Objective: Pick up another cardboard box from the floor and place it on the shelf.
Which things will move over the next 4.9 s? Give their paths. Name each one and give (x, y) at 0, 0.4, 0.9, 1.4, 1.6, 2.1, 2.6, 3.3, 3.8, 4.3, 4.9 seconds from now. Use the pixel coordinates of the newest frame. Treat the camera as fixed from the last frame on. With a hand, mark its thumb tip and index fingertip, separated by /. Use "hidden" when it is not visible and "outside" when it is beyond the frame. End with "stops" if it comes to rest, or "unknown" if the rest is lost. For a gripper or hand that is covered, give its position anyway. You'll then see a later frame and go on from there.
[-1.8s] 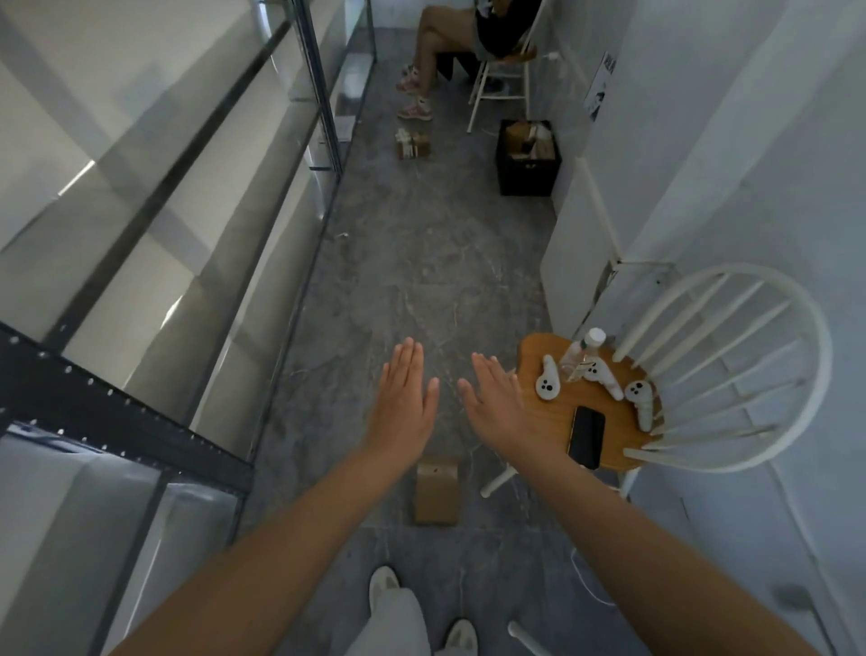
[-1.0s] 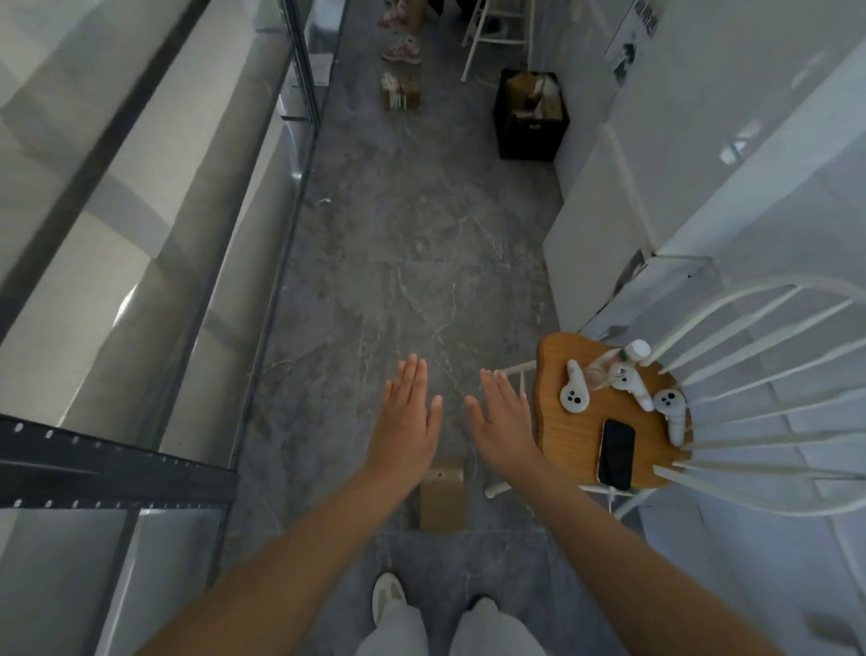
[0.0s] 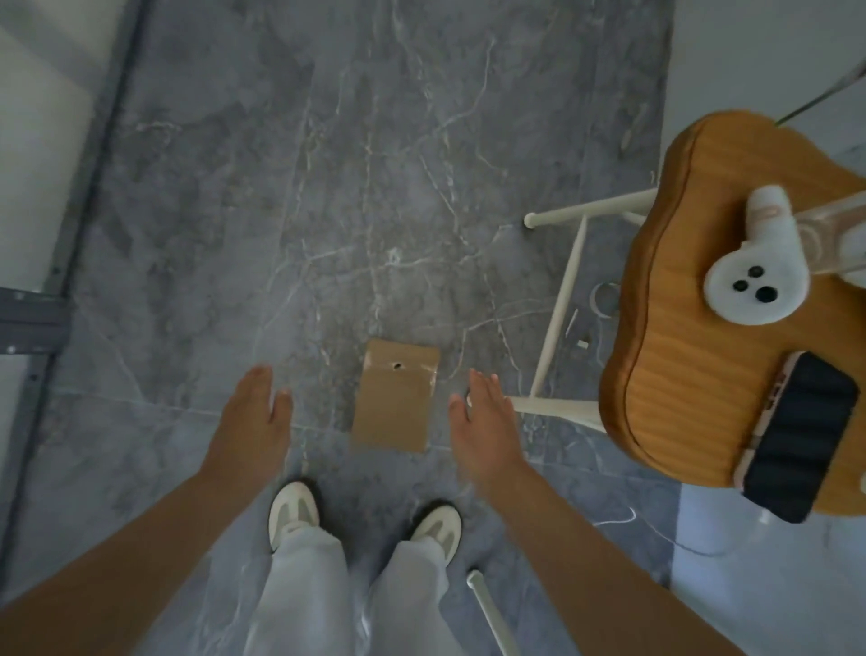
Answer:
taped cardboard box with green note and shipping label: (395, 396) (395, 396) (395, 397) (293, 375) (120, 370) hidden hidden hidden hidden hidden hidden
left hand: (283, 395)/(267, 373) (351, 383)/(355, 379) (349, 370)/(363, 384) (185, 342)/(240, 352) outside/(29, 326) unknown
right hand: (458, 390)/(473, 366) (445, 386)/(459, 375) (438, 378)/(431, 379) (345, 317)/(367, 318) (224, 276)/(191, 309) unknown

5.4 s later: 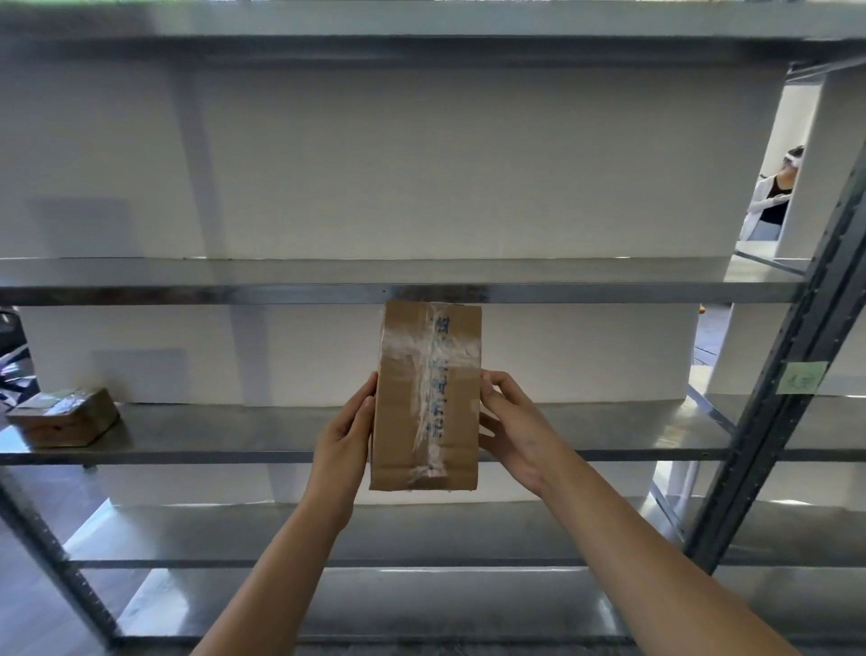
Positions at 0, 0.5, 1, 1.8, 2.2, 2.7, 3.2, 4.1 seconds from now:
taped cardboard box with green note and shipping label: (428, 396) (420, 399) (419, 401) (411, 382) (399, 411) (408, 405) (402, 406) (392, 401)
left hand: (371, 396)/(382, 375) (361, 387)/(376, 365) (354, 380)/(378, 390) (353, 397)/(358, 375) (337, 401)/(357, 401) (357, 408)/(366, 402) (375, 408)/(358, 400) (343, 421)/(333, 399)
right hand: (476, 379)/(466, 383) (471, 363)/(451, 372) (466, 372)/(455, 383) (455, 376)/(432, 368) (452, 384)/(425, 384) (458, 381)/(434, 385) (454, 391)/(436, 376) (429, 420)/(434, 404)

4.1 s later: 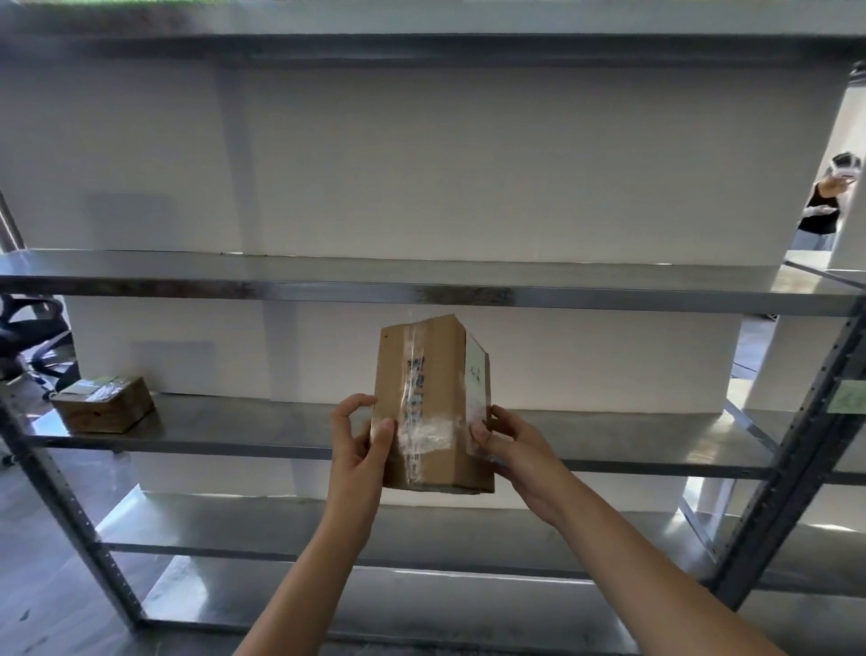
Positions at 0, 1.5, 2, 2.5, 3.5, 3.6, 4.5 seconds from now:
taped cardboard box with green note and shipping label: (433, 404) (431, 414) (433, 407) (442, 378) (414, 388) (412, 390) (423, 398)
left hand: (385, 423)/(375, 400) (412, 492)/(403, 445) (392, 463)/(371, 419) (393, 440)/(362, 389) (349, 406)/(324, 403) (346, 406)/(323, 408) (344, 401)/(347, 370)
right hand: (471, 426)/(473, 409) (495, 390)/(511, 347) (495, 383)/(511, 342) (502, 389)/(520, 355) (487, 395)/(497, 344) (485, 396)/(498, 346) (497, 388)/(470, 368)

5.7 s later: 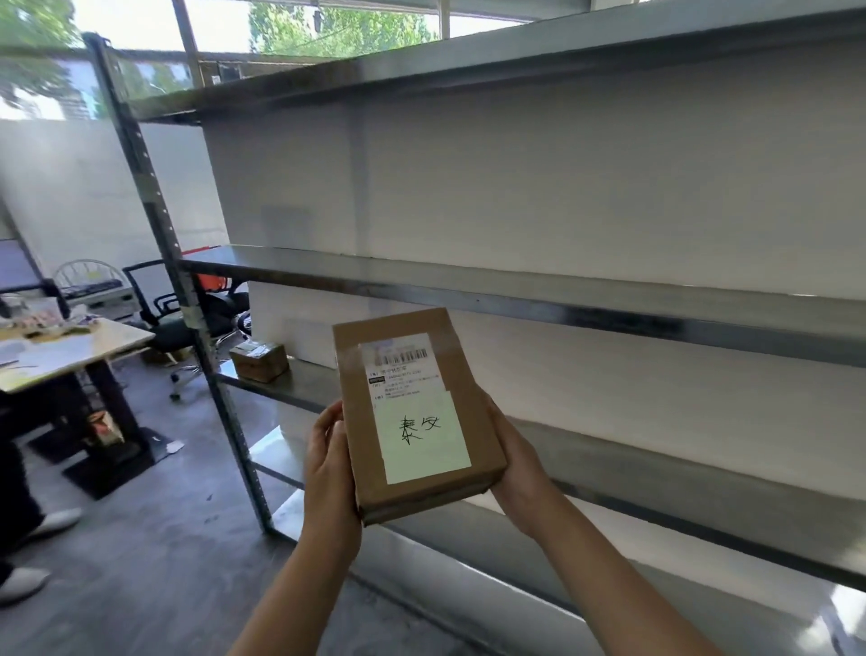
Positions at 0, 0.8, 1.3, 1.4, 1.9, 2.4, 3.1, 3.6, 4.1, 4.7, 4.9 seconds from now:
taped cardboard box with green note and shipping label: (415, 413) (127, 479) outside outside outside outside outside outside outside outside outside
left hand: (346, 413)/(355, 402) (14, 510)/(33, 498) outside outside outside outside outside outside outside outside outside
right hand: (481, 399)/(446, 396) (197, 435)/(160, 437) (50, 456)/(19, 458) (26, 465)/outside outside (14, 423)/outside (7, 405)/outside outside outside (11, 351)/outside (39, 341)/(28, 333)

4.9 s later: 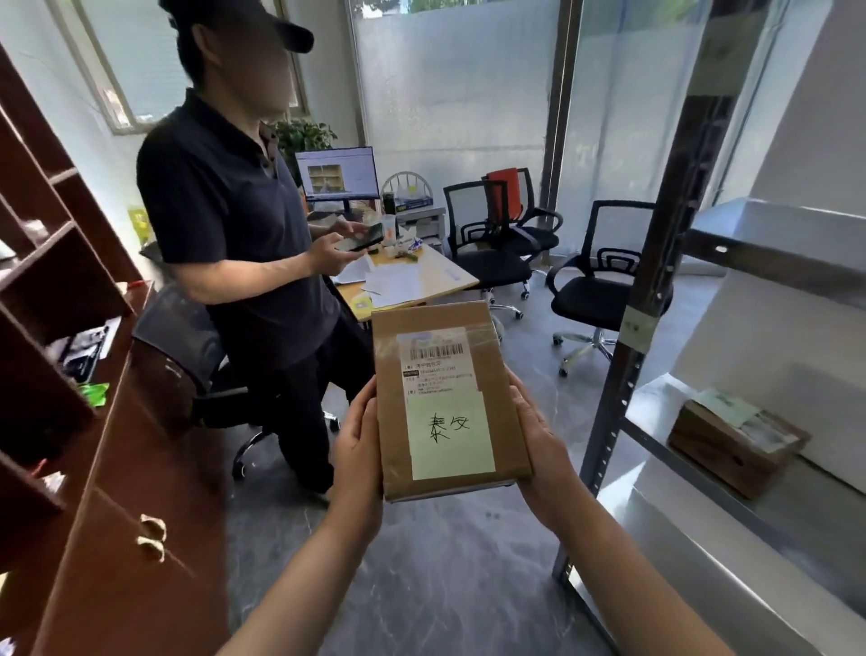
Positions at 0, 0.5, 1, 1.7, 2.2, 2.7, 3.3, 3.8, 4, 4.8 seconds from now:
taped cardboard box with green note and shipping label: (447, 400) (509, 367) (517, 345) (535, 313) (574, 278) (618, 222) (639, 226) (689, 206) (734, 197) (830, 161)
left hand: (380, 393)/(386, 375) (450, 357)/(456, 344) (461, 335)/(469, 322) (487, 299)/(502, 290) (522, 255)/(548, 244) (564, 200)/(586, 187) (582, 202)/(606, 186) (620, 182)/(647, 160) (649, 187)/(683, 153) (765, 126)/(778, 116)
right hand: (513, 390)/(493, 363) (572, 356)/(554, 332) (573, 340)/(564, 319) (580, 307)/(581, 293) (630, 277)/(634, 256) (681, 218)/(688, 196) (702, 228)/(711, 205) (765, 210)/(767, 182) (822, 195)/(834, 163) outside

